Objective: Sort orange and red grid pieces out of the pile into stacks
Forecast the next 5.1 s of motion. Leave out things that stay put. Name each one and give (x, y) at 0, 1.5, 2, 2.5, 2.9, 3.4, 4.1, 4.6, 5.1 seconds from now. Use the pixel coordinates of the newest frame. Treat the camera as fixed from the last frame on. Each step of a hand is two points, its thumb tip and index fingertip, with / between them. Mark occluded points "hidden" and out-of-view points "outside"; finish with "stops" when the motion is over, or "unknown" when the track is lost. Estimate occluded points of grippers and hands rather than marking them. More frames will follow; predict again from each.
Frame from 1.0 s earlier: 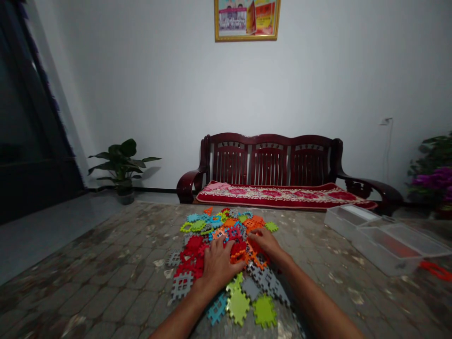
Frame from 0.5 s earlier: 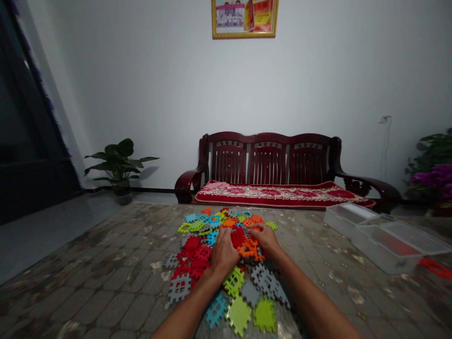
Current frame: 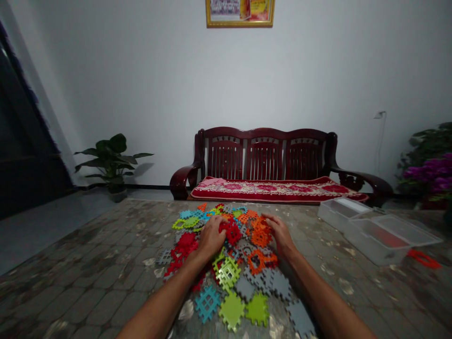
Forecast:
pile of colorful plastic grid pieces: (227, 252) (228, 252) (228, 252) (226, 252) (230, 254) (228, 260) (222, 262) (218, 263) (226, 264)
left hand: (224, 230)/(228, 224) (226, 206)/(223, 202) (227, 218)/(225, 213) (227, 203)/(225, 205) (253, 219)/(249, 210) (236, 229)/(236, 226) unknown
right hand: (264, 220)/(261, 217) (267, 221)/(266, 219) (264, 225)/(263, 224) (266, 225)/(264, 222) (267, 225)/(264, 221) (265, 226)/(261, 226) stops

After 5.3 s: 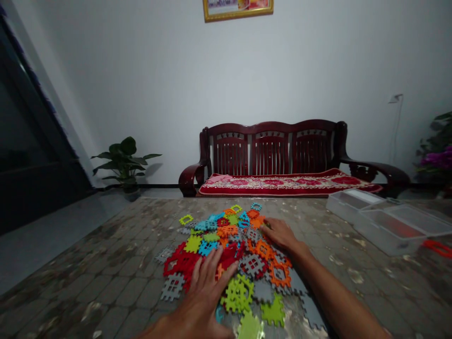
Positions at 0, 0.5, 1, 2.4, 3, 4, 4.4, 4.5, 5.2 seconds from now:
pile of colorful plastic grid pieces: (234, 258) (231, 256) (233, 253) (224, 248) (218, 242) (224, 243) (224, 242) (223, 242) (218, 236)
left hand: outside/(236, 266) (233, 253)/(236, 245) (215, 228)/(208, 216) (267, 313)/(262, 265) (247, 252)/(248, 253) (231, 307)/(231, 258) (248, 321)/(244, 257) (250, 304)/(245, 251) (250, 266)/(249, 236)
right hand: (261, 226)/(261, 223) (250, 229)/(250, 232) (264, 230)/(263, 218) (287, 293)/(277, 256) (259, 245)/(257, 246) (257, 232)/(264, 226) (255, 233)/(261, 229) (254, 232)/(260, 230) (245, 230)/(245, 237)

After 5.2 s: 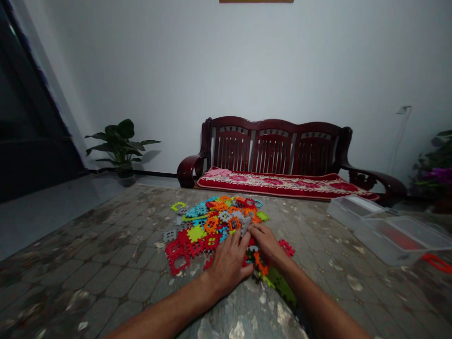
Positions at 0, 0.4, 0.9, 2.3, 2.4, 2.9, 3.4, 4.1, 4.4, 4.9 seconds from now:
left hand: (249, 264)/(249, 233) (220, 224)/(225, 213) (229, 269)/(238, 246) (249, 254)/(250, 256) (238, 240)/(241, 242) (182, 212)/(182, 209) (190, 216)/(193, 213) stops
right hand: (246, 227)/(246, 234) (250, 206)/(244, 208) (269, 225)/(263, 220) (266, 243)/(255, 236) (270, 246)/(256, 236) (265, 215)/(261, 208) (258, 212)/(256, 218) (250, 207)/(248, 207) (247, 198)/(246, 199) (242, 204)/(238, 207)

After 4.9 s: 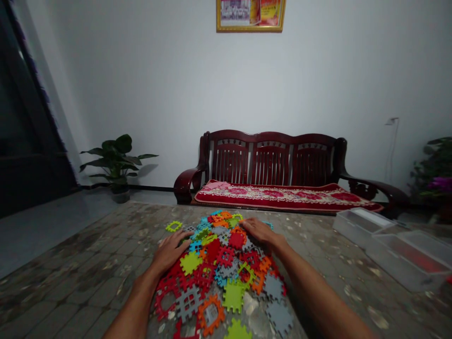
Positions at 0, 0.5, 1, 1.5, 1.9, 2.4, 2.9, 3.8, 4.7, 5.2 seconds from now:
red open-frame piece: hidden (267, 235) (272, 244) (273, 245) (293, 239) (296, 240) (294, 238) (299, 238) stops
red solid piece: hidden hidden (258, 231) (258, 231) (258, 231) (258, 231) (258, 231) (256, 230) (293, 222) (313, 241)
right hand: (243, 221)/(239, 224) (266, 229)/(265, 236) (280, 251)/(273, 242) (274, 252)/(272, 242) (299, 234)/(295, 241) (294, 243)/(296, 233) (293, 240)/(295, 230) (263, 239)/(250, 233) (296, 225)/(291, 228) (316, 242)/(317, 235)

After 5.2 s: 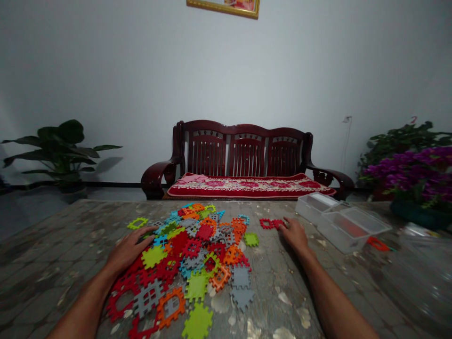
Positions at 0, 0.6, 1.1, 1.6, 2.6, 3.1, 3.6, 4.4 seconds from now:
red open-frame piece: (266, 223) (266, 224) (270, 223) (281, 224) stops
red solid piece: (278, 224) (266, 221) (270, 221) (281, 222) stops
red solid piece: (205, 232) (205, 232) (205, 232) (205, 232) (207, 233) (279, 209) (285, 222) (284, 221)
right hand: (281, 225)/(282, 219) (266, 224)/(271, 214) (271, 224)/(274, 221) (277, 224)/(278, 216) (216, 237)/(209, 226) (282, 214)/(281, 207) (290, 221)/(292, 219) (283, 224)/(287, 223)

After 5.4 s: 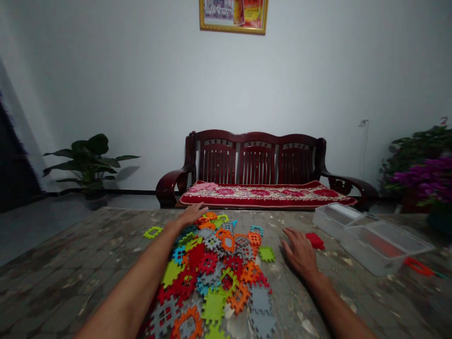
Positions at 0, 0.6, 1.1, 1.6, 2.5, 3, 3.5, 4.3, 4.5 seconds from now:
pile of colorful plastic grid pieces: (205, 271) (206, 272) (203, 278) stops
orange grid piece: (254, 238) (254, 238) (254, 238) (261, 237) (279, 237) (287, 240) stops
left hand: (208, 209)/(204, 205) (224, 228)/(225, 226) (190, 222)/(191, 216) (154, 245)/(159, 241) (154, 241)/(160, 241) (155, 240)/(161, 241) (158, 241)/(162, 241) stops
right hand: (284, 240)/(279, 230) (262, 245)/(258, 234) (261, 247)/(256, 231) (267, 236)/(262, 237) (279, 239)/(279, 241) (287, 243)/(287, 239) (264, 261)/(265, 264) (252, 278)/(255, 270) (252, 280)/(251, 264)

